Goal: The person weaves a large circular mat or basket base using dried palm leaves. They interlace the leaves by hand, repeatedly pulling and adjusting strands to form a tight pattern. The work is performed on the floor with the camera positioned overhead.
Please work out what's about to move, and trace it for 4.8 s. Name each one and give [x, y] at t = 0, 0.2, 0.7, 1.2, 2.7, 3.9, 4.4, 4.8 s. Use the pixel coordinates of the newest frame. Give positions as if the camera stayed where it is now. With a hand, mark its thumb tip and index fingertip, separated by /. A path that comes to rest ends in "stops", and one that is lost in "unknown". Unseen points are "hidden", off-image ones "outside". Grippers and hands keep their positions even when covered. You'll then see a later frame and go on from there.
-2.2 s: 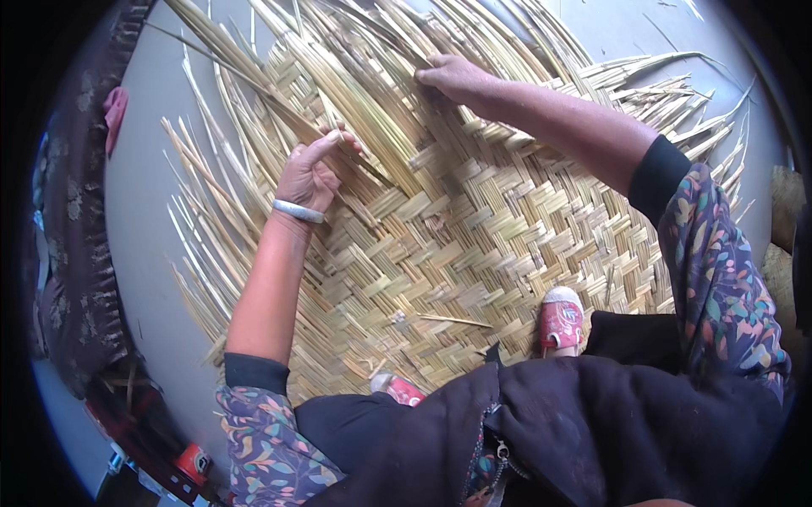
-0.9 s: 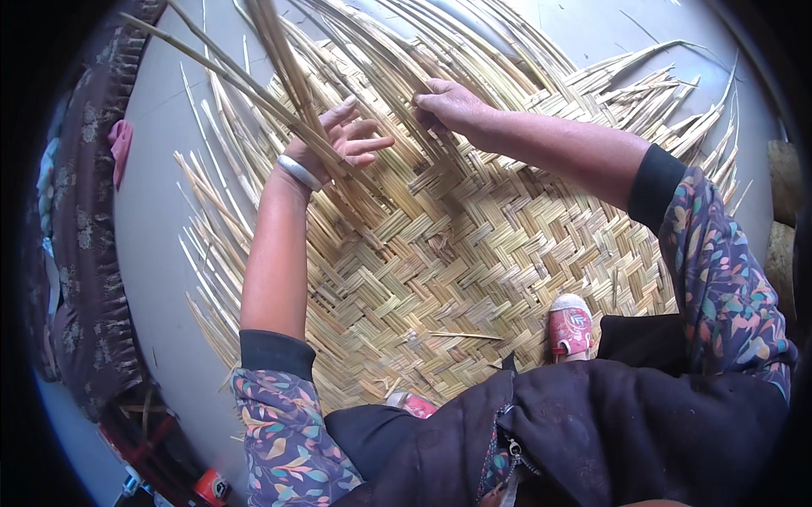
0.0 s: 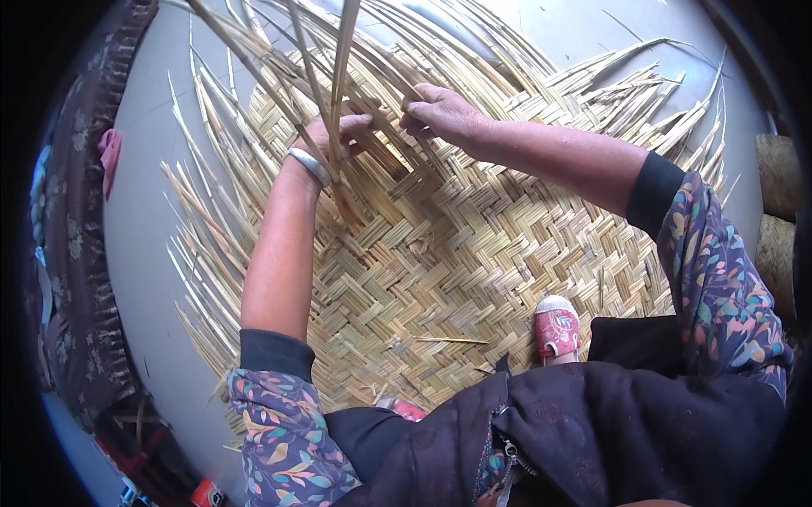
long flat bundle of dried palm strips: [396, 84] [396, 80] [402, 85] [409, 76] [333, 103] [378, 138] [385, 172] [375, 181]
left hand: [369, 110]/[376, 104] [370, 114]/[383, 108] [345, 84]/[378, 105] [366, 113]/[365, 109] [263, 101]/[263, 91] [240, 224]/[242, 226] [272, 282]/[276, 283] [271, 278]/[281, 274]
right hand: [409, 106]/[402, 110] [407, 100]/[406, 105] [415, 110]/[408, 113] [420, 104]/[415, 107] [417, 132]/[419, 146] [423, 119]/[440, 115] [419, 139]/[437, 129] [443, 114]/[464, 106]

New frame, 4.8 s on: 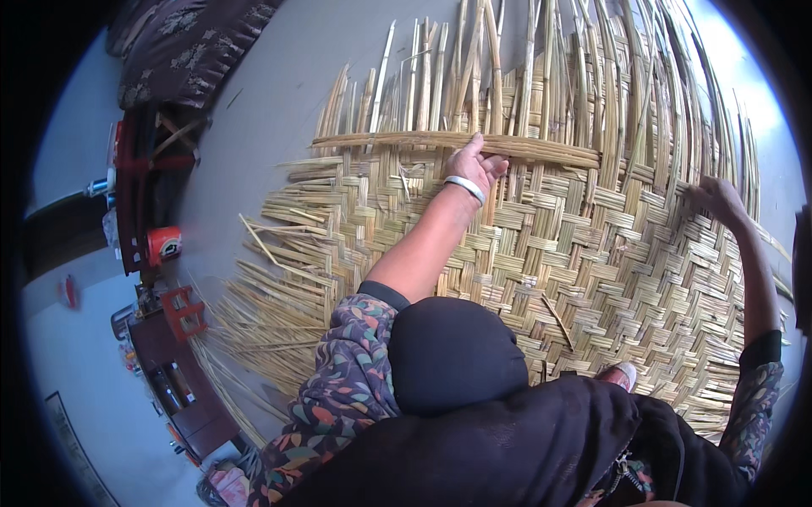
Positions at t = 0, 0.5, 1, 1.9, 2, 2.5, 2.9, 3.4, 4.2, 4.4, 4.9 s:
long flat bundle of dried palm strips: [628, 171] [637, 168] [635, 170] [633, 171] [631, 171] [630, 180] [628, 173] [628, 175] [600, 165] [591, 163] [592, 158]
left hand: [476, 134]/[483, 141] [424, 130]/[434, 134] [459, 139]/[466, 158] [575, 150]/[550, 142] [576, 148]/[549, 143] [576, 162]/[557, 155] [573, 155]/[546, 149] [575, 159]/[551, 153] [513, 158]/[495, 145] [506, 157]/[492, 146] [506, 114]/[503, 115]
right hand: [692, 189]/[704, 200] [704, 186]/[715, 198] [682, 180]/[693, 192] [669, 183]/[682, 192] [667, 182]/[680, 191] [667, 195]/[679, 202] [670, 182]/[681, 195] [668, 187]/[683, 196] [572, 169]/[575, 159] [565, 171]/[572, 161] [575, 152]/[580, 153]

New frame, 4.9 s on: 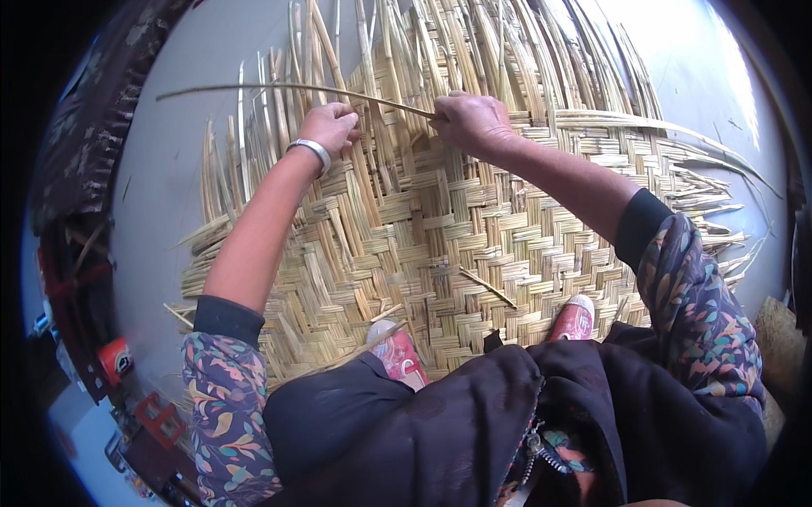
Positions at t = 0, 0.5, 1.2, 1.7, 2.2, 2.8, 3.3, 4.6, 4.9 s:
long flat bundle of dried palm strips: [457, 119] [465, 116] [469, 117] [469, 115] [457, 121] [455, 121] [450, 135] [407, 140] [413, 136]
left hand: [359, 112]/[358, 114] [397, 76]/[390, 83] [420, 77]/[422, 82] [431, 87]/[433, 76] [435, 99]/[427, 86] [346, 126]/[319, 133] [354, 151]/[329, 163] [315, 138]/[312, 137] [329, 124]/[318, 129]
right hand: [437, 120]/[444, 120] [449, 108]/[453, 107] [453, 109]/[464, 108] [451, 111]/[461, 110] [443, 129]/[435, 112] [439, 128]/[429, 122] [459, 141]/[449, 131] [336, 148]/[350, 144] [340, 139]/[352, 136]

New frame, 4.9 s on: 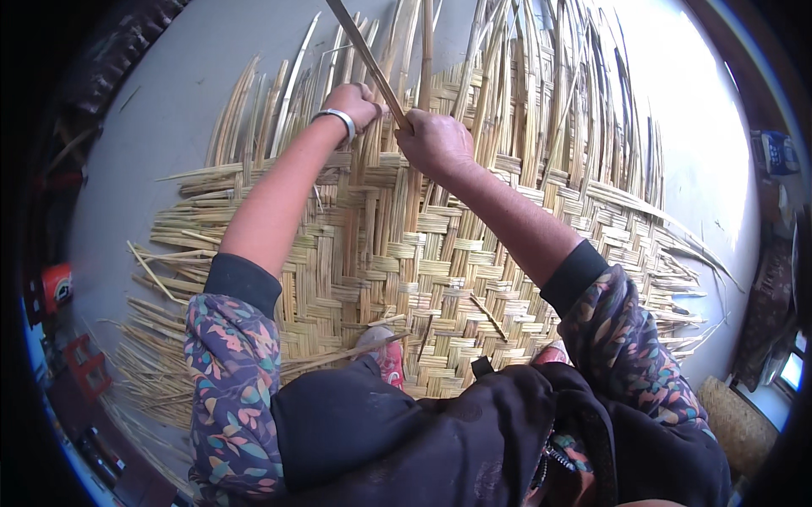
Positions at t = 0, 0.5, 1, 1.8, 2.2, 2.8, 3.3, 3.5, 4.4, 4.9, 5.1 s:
long flat bundle of dried palm strips: [472, 157] [475, 158] [476, 160] [476, 158] [471, 156] [474, 160] [472, 156] [467, 153] [449, 162] stops
left hand: [384, 110]/[369, 110] [374, 102]/[368, 101] [399, 115]/[388, 109] [396, 106]/[392, 106] [335, 96]/[334, 83] [299, 139]/[295, 136] [287, 136]/[281, 143] [282, 138]/[278, 141] [307, 130]/[298, 128] [301, 129]/[288, 129] [299, 125]/[288, 100]
right hand: [401, 131]/[410, 132] [405, 133]/[413, 136] [409, 132]/[419, 136] [407, 128]/[413, 129] [401, 145]/[400, 137] [408, 152]/[404, 136] [417, 159]/[399, 146] [393, 149]/[384, 140] [342, 135]/[358, 133] [350, 124]/[361, 126] [354, 121]/[365, 121]

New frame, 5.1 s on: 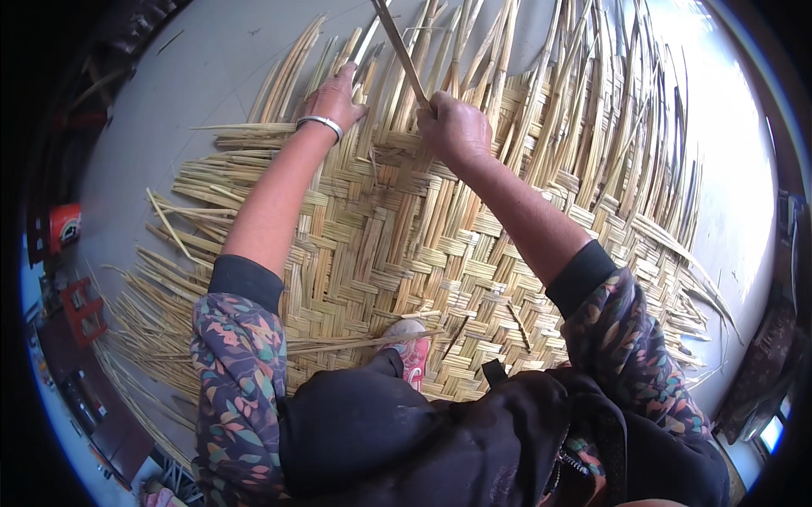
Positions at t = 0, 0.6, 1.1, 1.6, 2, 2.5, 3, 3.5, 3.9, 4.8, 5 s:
long flat bundle of dried palm strips: [514, 170] [518, 166] [521, 162] [519, 160] [515, 161] [512, 157] [517, 153] [520, 151] [524, 146] [526, 143] [533, 144]
left hand: [363, 105]/[356, 79] [402, 97]/[389, 91] [407, 106]/[400, 98] [399, 102]/[400, 91] [351, 74]/[361, 61] [334, 70]/[323, 62] [345, 65]/[333, 68] [335, 64]/[330, 61] [324, 59]/[323, 55] outside/[323, 10] outside/[351, 8]
right hand: [425, 112]/[434, 115] [437, 112]/[444, 105] [437, 108]/[446, 106] [433, 111]/[439, 105] [418, 117]/[414, 108] [419, 111]/[421, 105] [425, 106]/[429, 99] [430, 99]/[434, 99] [426, 99]/[437, 96] [429, 98]/[437, 88] [432, 97]/[440, 87]

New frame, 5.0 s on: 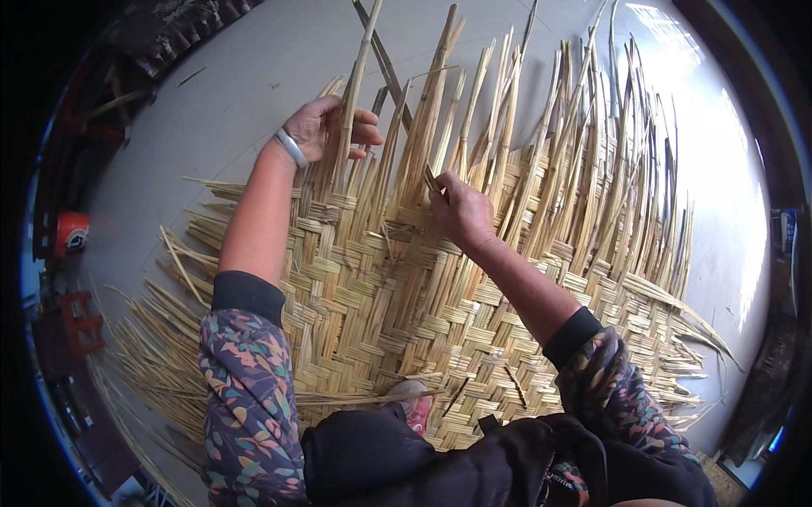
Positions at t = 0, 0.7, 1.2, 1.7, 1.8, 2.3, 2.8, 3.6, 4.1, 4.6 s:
long flat bundle of dried palm strips: [513, 228] [512, 229] [511, 225] [508, 223] [513, 223] [506, 229] [512, 230] [505, 224] [544, 252] [559, 260]
left hand: [344, 94]/[372, 119] [331, 93]/[348, 95] [310, 89]/[310, 80] [257, 146]/[250, 146] [272, 149]/[262, 152] [354, 194]/[335, 153] [356, 208]/[355, 175] [343, 214]/[310, 192] [337, 230]/[316, 209] [419, 239]/[414, 217]
right hand: [433, 194]/[439, 185] [426, 202]/[424, 189] [424, 198]/[423, 185] [421, 200]/[420, 194] [427, 198]/[424, 193] [430, 224]/[426, 201] [425, 222]/[425, 210] [436, 248]/[433, 215] [631, 314]/[635, 296] [666, 300]/[663, 295]

